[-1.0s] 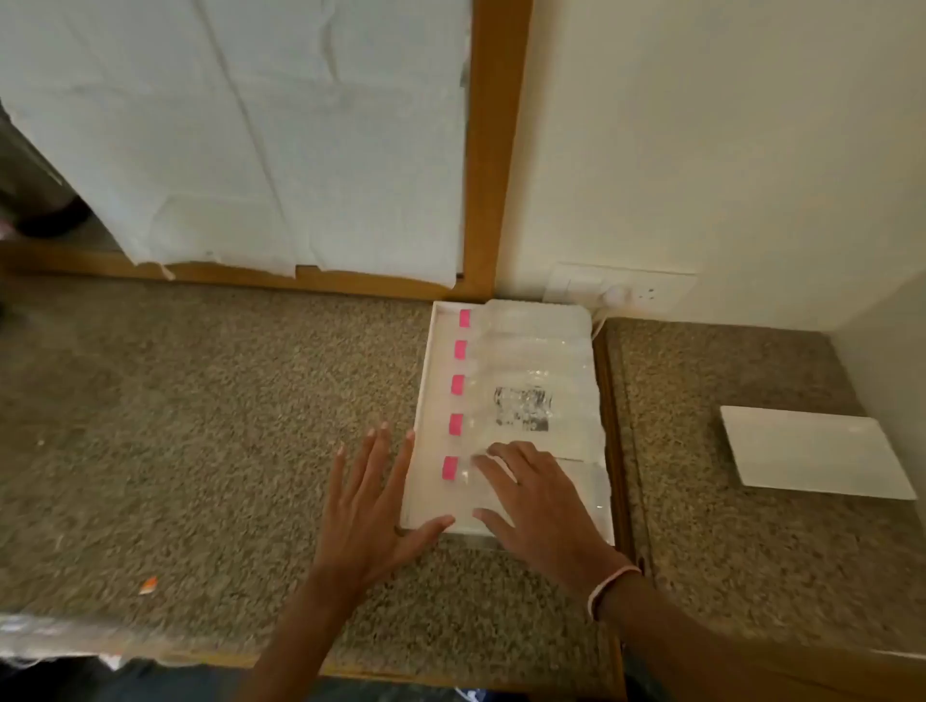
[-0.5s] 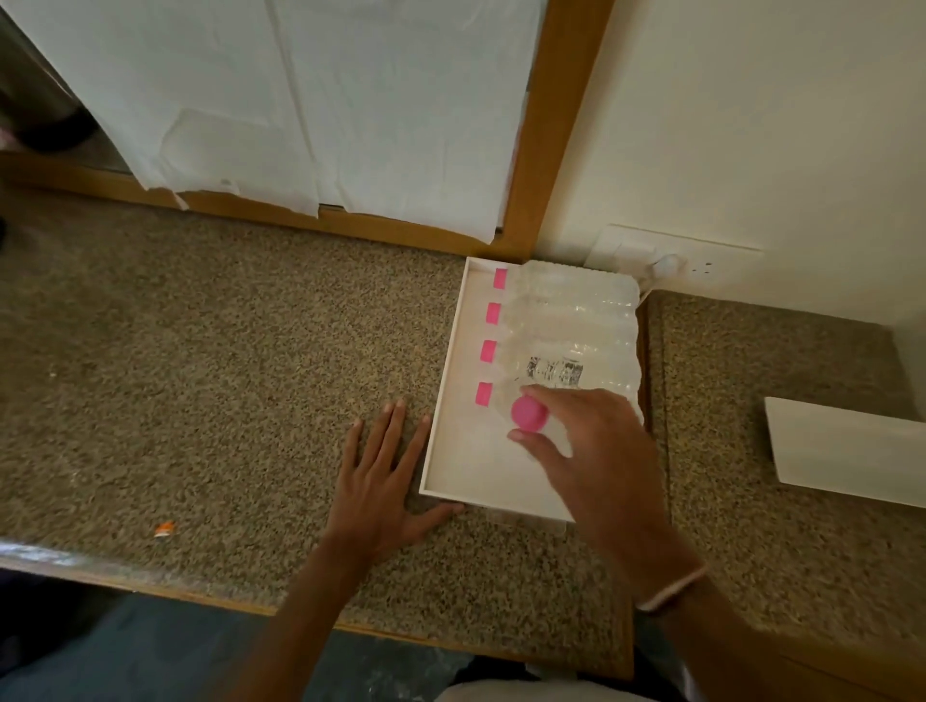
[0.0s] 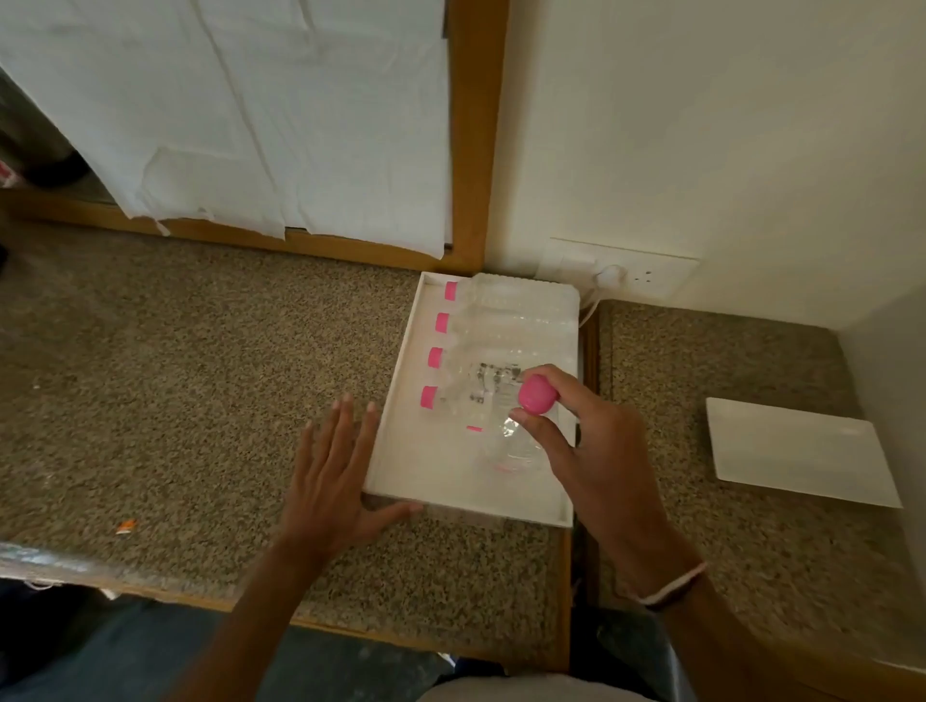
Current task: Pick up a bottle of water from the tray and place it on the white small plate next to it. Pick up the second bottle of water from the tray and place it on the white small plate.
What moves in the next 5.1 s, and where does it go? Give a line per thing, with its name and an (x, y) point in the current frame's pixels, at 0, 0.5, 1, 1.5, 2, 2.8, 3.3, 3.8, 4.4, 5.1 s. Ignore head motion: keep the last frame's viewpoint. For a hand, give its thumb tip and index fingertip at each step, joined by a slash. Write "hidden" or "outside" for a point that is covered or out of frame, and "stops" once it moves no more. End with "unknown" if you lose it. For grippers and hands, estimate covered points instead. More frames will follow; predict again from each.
clear water bottle with pink cap: (518, 430) (724, 402) (829, 397) (813, 413) stops
clear water bottle with pink cap: (495, 404) (495, 404) (495, 404) (495, 404) (495, 404) (495, 404) (498, 408) (493, 412) (621, 366) outside
left hand: (418, 505)/(368, 412) (638, 489)/(582, 381) (732, 490)/(674, 405) (717, 487)/(670, 409) (738, 491)/(682, 401) (480, 472)/(430, 374) (399, 516)/(364, 423) (400, 517)/(371, 425) (562, 475)/(504, 363) (749, 488)/(691, 383)
right hand: (512, 406)/(523, 374) (749, 390)/(761, 342) (864, 390)/(851, 358) (842, 405)/(845, 371) (855, 406)/(875, 357) (511, 404)/(506, 365) (431, 415)/(427, 389) (482, 401)/(488, 360) (670, 346)/(684, 297) outside

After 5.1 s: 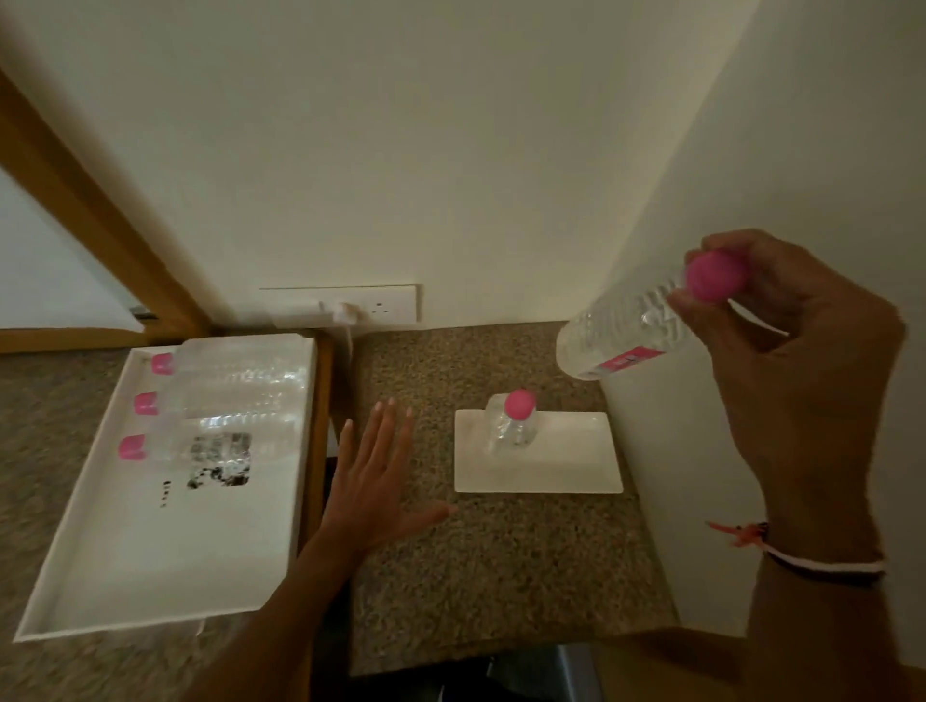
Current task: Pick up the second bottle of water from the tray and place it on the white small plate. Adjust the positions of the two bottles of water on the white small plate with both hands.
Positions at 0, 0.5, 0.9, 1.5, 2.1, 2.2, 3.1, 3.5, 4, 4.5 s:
clear water bottle with pink cap: (511, 421) (511, 421) (511, 421) (511, 421) (511, 421) (509, 422) (440, 416) stops
clear water bottle with pink cap: (637, 323) (603, 417) (588, 433) (589, 432) (589, 432) (588, 430) (524, 413) stops
small white rectangular plate: (535, 452) (535, 452) (535, 452) (535, 452) (537, 453) (535, 453) (483, 439) stops
left hand: (456, 510)/(408, 411) (473, 519)/(428, 442) (473, 521)/(428, 442) (461, 461)/(433, 420) (457, 458)/(461, 439) (454, 459)/(458, 442) (405, 455)/(400, 437) (419, 466)/(398, 419) (458, 463)/(425, 422) (455, 466)/(425, 428)
right hand: (676, 295)/(707, 238) (616, 404)/(623, 373) (598, 427)/(606, 391) (632, 426)/(642, 377) (623, 481)/(602, 461) (621, 478)/(599, 457) (569, 454)/(551, 430) (532, 468)/(548, 412) (507, 458)/(528, 412) (509, 457)/(527, 412)

